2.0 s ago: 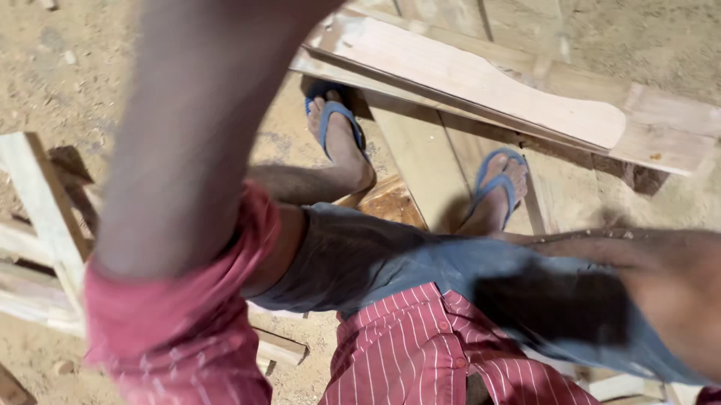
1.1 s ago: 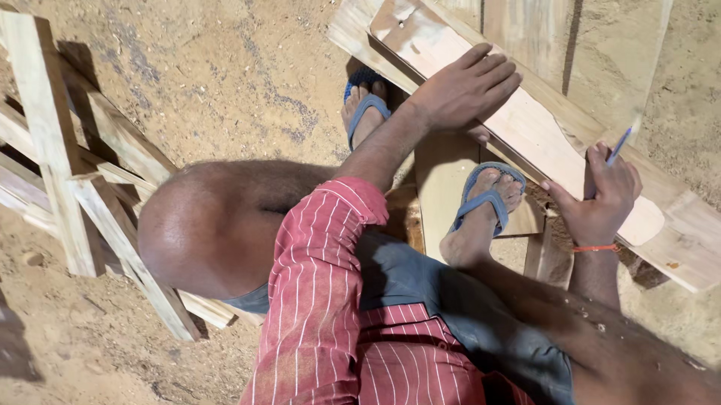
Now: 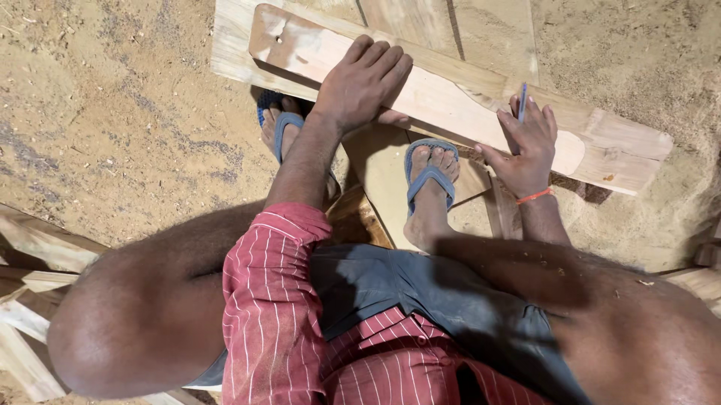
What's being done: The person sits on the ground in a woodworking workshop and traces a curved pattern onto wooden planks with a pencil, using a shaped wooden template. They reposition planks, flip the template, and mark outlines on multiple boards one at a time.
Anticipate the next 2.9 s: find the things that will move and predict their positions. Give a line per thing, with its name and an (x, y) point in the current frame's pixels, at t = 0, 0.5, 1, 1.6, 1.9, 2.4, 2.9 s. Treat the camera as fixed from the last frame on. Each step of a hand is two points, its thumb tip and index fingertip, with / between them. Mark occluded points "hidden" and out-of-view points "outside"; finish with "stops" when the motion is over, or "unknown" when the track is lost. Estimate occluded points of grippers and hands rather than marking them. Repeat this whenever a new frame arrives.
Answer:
curved wooden template: (419, 93) (432, 82) (427, 71) (425, 72) (432, 84) (425, 96) (420, 101)
blue pencil: (523, 107) (522, 91) (526, 86) (526, 84) (524, 90) (515, 101) (563, 119)
narrow pale wooden plank: (417, 110) (428, 99) (424, 91) (423, 94) (426, 104) (417, 114) (414, 117)
left hand: (408, 124)/(404, 54) (393, 65)/(364, 8) (301, 15)/(261, 0) (298, 15)/(268, 8) (293, 18)/(275, 23) (283, 30)/(260, 30) (278, 31)/(258, 29)
right hand: (473, 148)/(498, 114) (478, 137)/(501, 105) (483, 134)/(505, 100) (483, 134)/(505, 98) (481, 138)/(504, 107) (476, 147)/(498, 112) (511, 166)/(541, 126)

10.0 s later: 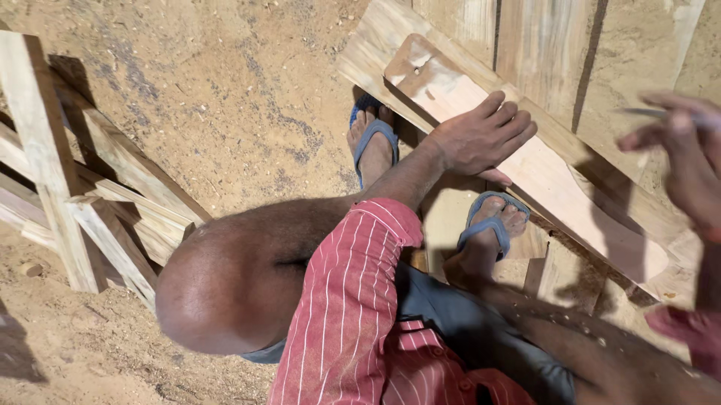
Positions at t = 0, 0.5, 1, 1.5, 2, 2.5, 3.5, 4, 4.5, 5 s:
curved wooden template: (525, 158) (501, 146) (503, 146) (502, 145) (504, 144) (490, 150) (525, 187) (525, 190) (520, 191) (519, 204)
blue pencil: (670, 116) (459, 11) (438, 16) (444, 15) (454, 12) (518, 37) (593, 208) (603, 227) (588, 222) (654, 276)
left hand: (508, 188)/(530, 119) (508, 185)/(493, 153) (508, 186)/(481, 161) (510, 186)/(484, 159) (510, 187)/(511, 137) (502, 188)/(507, 142) (495, 196)/(511, 134) (492, 198)/(510, 135) (490, 198)/(507, 140) (480, 196)/(498, 139)
right hand: (668, 128)/(645, 115) (454, 15)/(450, 20) (432, 20)/(434, 22) (437, 18)/(439, 25) (451, 12)/(449, 16) (508, 43)/(503, 41) (583, 198)/(578, 195) (595, 216)/(584, 213) (582, 219)/(579, 211) (645, 270)/(636, 264)

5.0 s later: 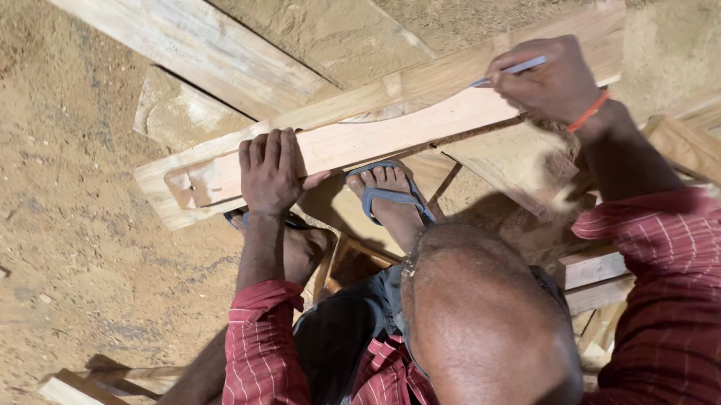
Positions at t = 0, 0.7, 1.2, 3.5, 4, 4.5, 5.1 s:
curved wooden template: (363, 142) (350, 145) (350, 147) hidden (230, 208) (273, 42) (338, 19)
blue pencil: (509, 71) (550, 81) (540, 161) (720, 136) (460, 117) (404, 42) (428, 28)
narrow pale wooden plank: (377, 115) (377, 115) (377, 115) (618, 169) (652, 184) stops
right hand: (495, 76)/(489, 78) (539, 83)/(536, 84) (531, 155)/(527, 155) (674, 158)/(688, 134) (424, 181)/(434, 132) (391, 90)/(378, 61) (394, 66)/(389, 39)

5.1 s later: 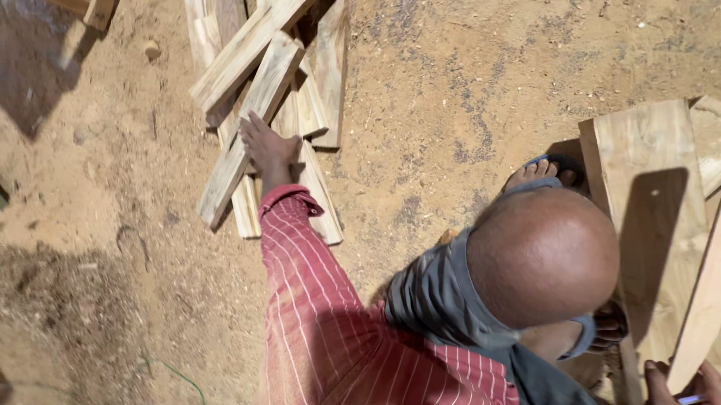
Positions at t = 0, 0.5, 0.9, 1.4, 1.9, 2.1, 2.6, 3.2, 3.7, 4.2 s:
curved wooden template: (701, 315) (630, 305) outside outside outside (629, 394) (621, 326) (628, 323) (615, 318) (535, 270)
blue pencil: (689, 399) outside outside outside outside outside (670, 367) (666, 381) (661, 378) (686, 380)
wooden plank with one pale and one brown face: (249, 129) (336, 148) (433, 169) (618, 208) (586, 295) (599, 316) (597, 319) (600, 318) (592, 319) (610, 317)
right hand: (644, 354)/(670, 354) (575, 372)/(620, 372) outside outside outside outside (593, 354)/(645, 354) (601, 354)/(642, 363) (593, 358)/(642, 365) (600, 375)/(662, 370)

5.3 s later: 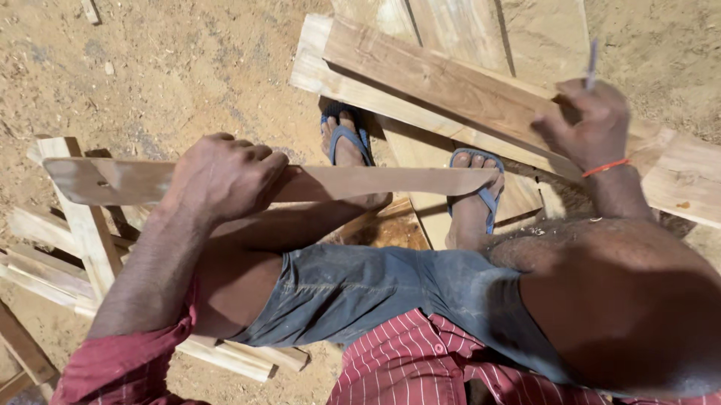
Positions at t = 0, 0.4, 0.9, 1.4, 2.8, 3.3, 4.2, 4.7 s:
curved wooden template: (282, 183) (296, 177) (291, 183) (391, 153) (470, 111) (465, 97) (483, 89) (481, 84)
blue pencil: (591, 68) (550, 86) (536, 89) (550, 123) (622, 124) (624, 95) (622, 91) (621, 84)
wooden plank with one pale and one brown face: (473, 96) (483, 101) (482, 115) (488, 117) (495, 100) (490, 87) (494, 80) (491, 74)
left hand: (290, 172)/(269, 170) (297, 162)/(276, 160) (283, 171)/(273, 169) (370, 139)/(349, 136) (419, 128)/(413, 75) (428, 121)/(422, 53) (448, 117)/(444, 48) (452, 115)/(447, 48)
right hand: (528, 128)/(557, 97) (511, 146)/(531, 95) (507, 149)/(521, 96) (511, 189)/(534, 138) (549, 159)/(590, 126) (555, 150)/(596, 111) (552, 142)/(586, 104) (544, 136)/(580, 100)

